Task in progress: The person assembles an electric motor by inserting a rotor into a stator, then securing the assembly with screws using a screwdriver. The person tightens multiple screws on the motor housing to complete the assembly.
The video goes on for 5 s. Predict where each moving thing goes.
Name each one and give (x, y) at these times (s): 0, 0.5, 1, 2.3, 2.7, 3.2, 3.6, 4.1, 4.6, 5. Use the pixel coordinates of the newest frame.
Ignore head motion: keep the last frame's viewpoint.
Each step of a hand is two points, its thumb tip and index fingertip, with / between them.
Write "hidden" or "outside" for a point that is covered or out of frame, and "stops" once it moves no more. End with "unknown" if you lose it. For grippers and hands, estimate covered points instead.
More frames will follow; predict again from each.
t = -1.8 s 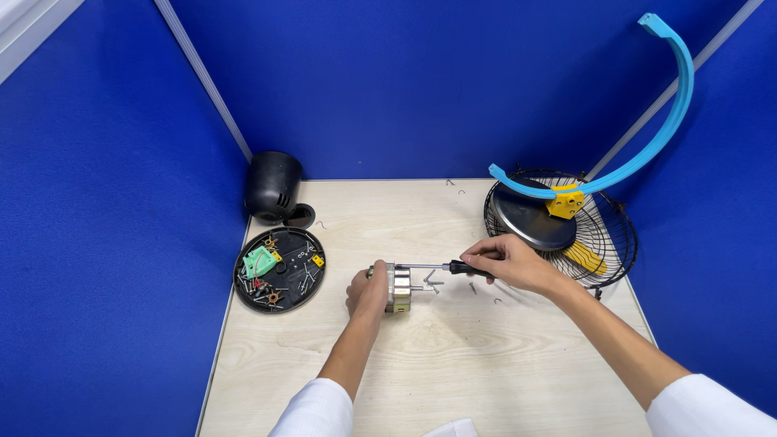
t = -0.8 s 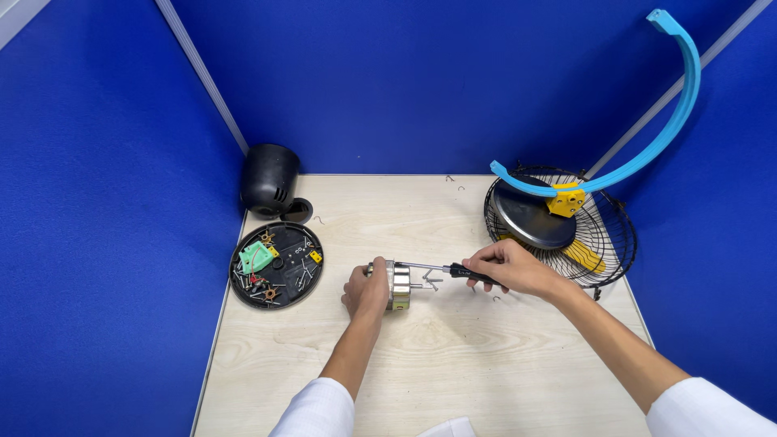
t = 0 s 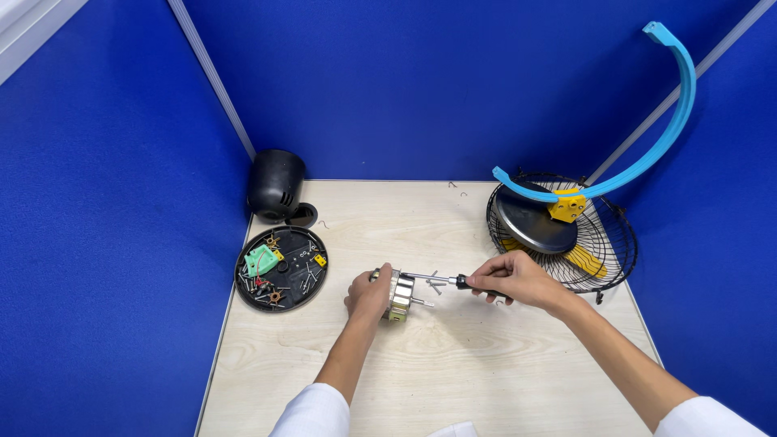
right hand: (470, 283)/(471, 287) (472, 300)/(475, 288) (470, 294)/(474, 284) (470, 297)/(475, 292) (470, 292)/(470, 294) (469, 298)/(474, 287) (469, 278)/(469, 284) (468, 287)/(470, 279) (471, 276)/(476, 281) (469, 298)/(475, 291)

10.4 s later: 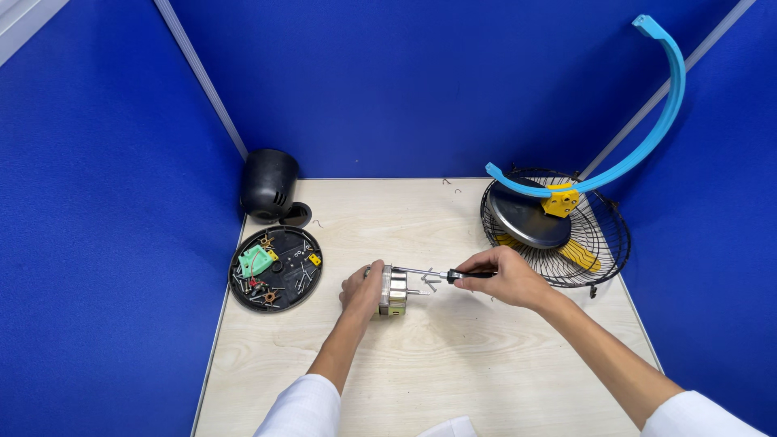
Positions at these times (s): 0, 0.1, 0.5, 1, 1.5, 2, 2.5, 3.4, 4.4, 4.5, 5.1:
black-handled screwdriver: (449, 276) (449, 276) (449, 281) (450, 283) (449, 279) (450, 283) (455, 286) (436, 255) (424, 246) (424, 246) (431, 242)
left hand: (380, 261)/(380, 271) (380, 263)/(380, 271) (378, 264)/(382, 275) (380, 265)/(379, 270) (382, 265)/(369, 272) (380, 265)/(369, 275) (411, 310)/(357, 280) (340, 282)/(333, 279) (303, 282)/(298, 283) (302, 281)/(297, 282) (396, 257)/(393, 253)
right hand: (457, 287)/(457, 278) (460, 285)/(459, 279) (458, 287)/(456, 286) (453, 295)/(460, 293) (455, 289)/(456, 282) (454, 284)/(456, 289) (450, 303)/(461, 307) (419, 271)/(424, 280) (408, 267)/(409, 271) (408, 268)/(408, 271) (411, 251)/(414, 269)

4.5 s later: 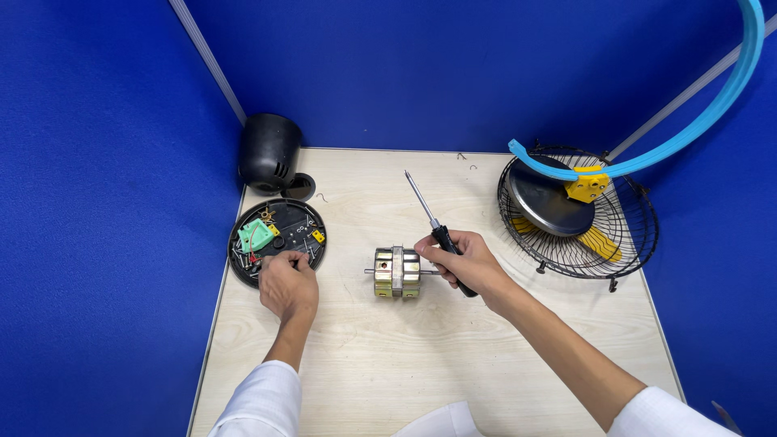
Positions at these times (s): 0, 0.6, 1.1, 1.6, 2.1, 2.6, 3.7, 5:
black-handled screwdriver: (437, 228) (445, 225) (465, 230) (466, 237) (477, 231) (473, 234) (471, 247) (477, 236)
long silver screw: hidden (407, 237) (431, 257) (436, 261) (446, 258) (438, 264) (446, 266) (444, 262)
left hand: (305, 258)/(300, 258) (406, 240)/(404, 236) (440, 263)/(433, 256) (431, 251)/(429, 281) (445, 259)/(445, 261) (429, 243)/(441, 271) (438, 253)/(435, 287) (439, 259)/(442, 266)
right hand: (419, 252)/(419, 254) (423, 235)/(425, 253) (439, 244)/(451, 269) (439, 263)/(446, 272) (447, 255)/(450, 261) (447, 262)/(447, 266) (452, 251)/(455, 283) (452, 267)/(451, 268)

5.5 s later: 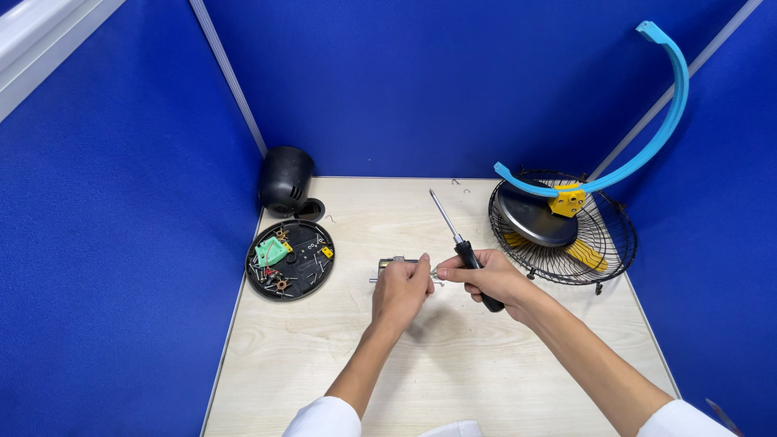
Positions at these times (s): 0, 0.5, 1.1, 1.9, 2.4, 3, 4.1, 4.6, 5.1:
metal electric motor: (396, 277) (396, 277) (396, 277) (396, 277) (396, 277) (397, 281) (414, 239) stops
black-handled screwdriver: (461, 244) (470, 237) (464, 241) (469, 239) (460, 241) (458, 262) (470, 230) (459, 230) (454, 235)
long silver screw: (433, 272) (441, 261) (438, 264) (443, 259) (432, 270) (434, 278) hidden (429, 250) (425, 252)
left hand: (427, 255)/(429, 295) (435, 263)/(437, 260) (432, 251)/(432, 286) (439, 260)/(441, 257) (419, 255)/(420, 283) (382, 273)/(395, 294) (393, 238)/(396, 257) (400, 254)/(383, 243) (406, 256)/(395, 249)
right hand: (438, 276)/(442, 276) (445, 264)/(446, 267) (443, 262)/(447, 272) (445, 258)/(455, 275) (439, 272)/(443, 273) (437, 281)/(447, 297) (446, 239)/(450, 252) (433, 250)/(438, 251) (428, 251)/(432, 254)

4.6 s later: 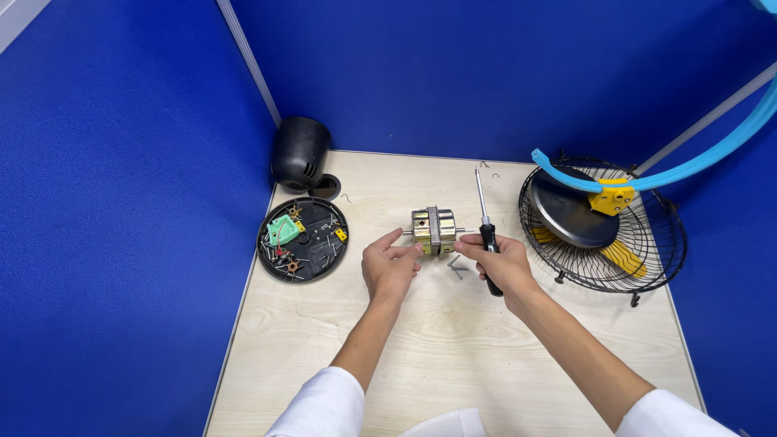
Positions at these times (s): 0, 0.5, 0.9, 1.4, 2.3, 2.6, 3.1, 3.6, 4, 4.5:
black-handled screwdriver: (487, 227) (481, 231) (488, 230) (477, 237) (471, 239) (464, 238) stops
left hand: (420, 248)/(401, 234) (426, 251)/(414, 241) (423, 252)/(416, 243) (423, 250)/(415, 243) (422, 251)/(416, 244) (423, 243)/(417, 244) (424, 243)/(419, 239) (422, 232)/(416, 236) (424, 237)/(420, 240) (425, 241)/(423, 242)
right hand: (457, 247)/(461, 247) (450, 247)/(455, 250) (456, 240)/(459, 243) (452, 246)/(453, 244) (445, 244)/(443, 247) stops

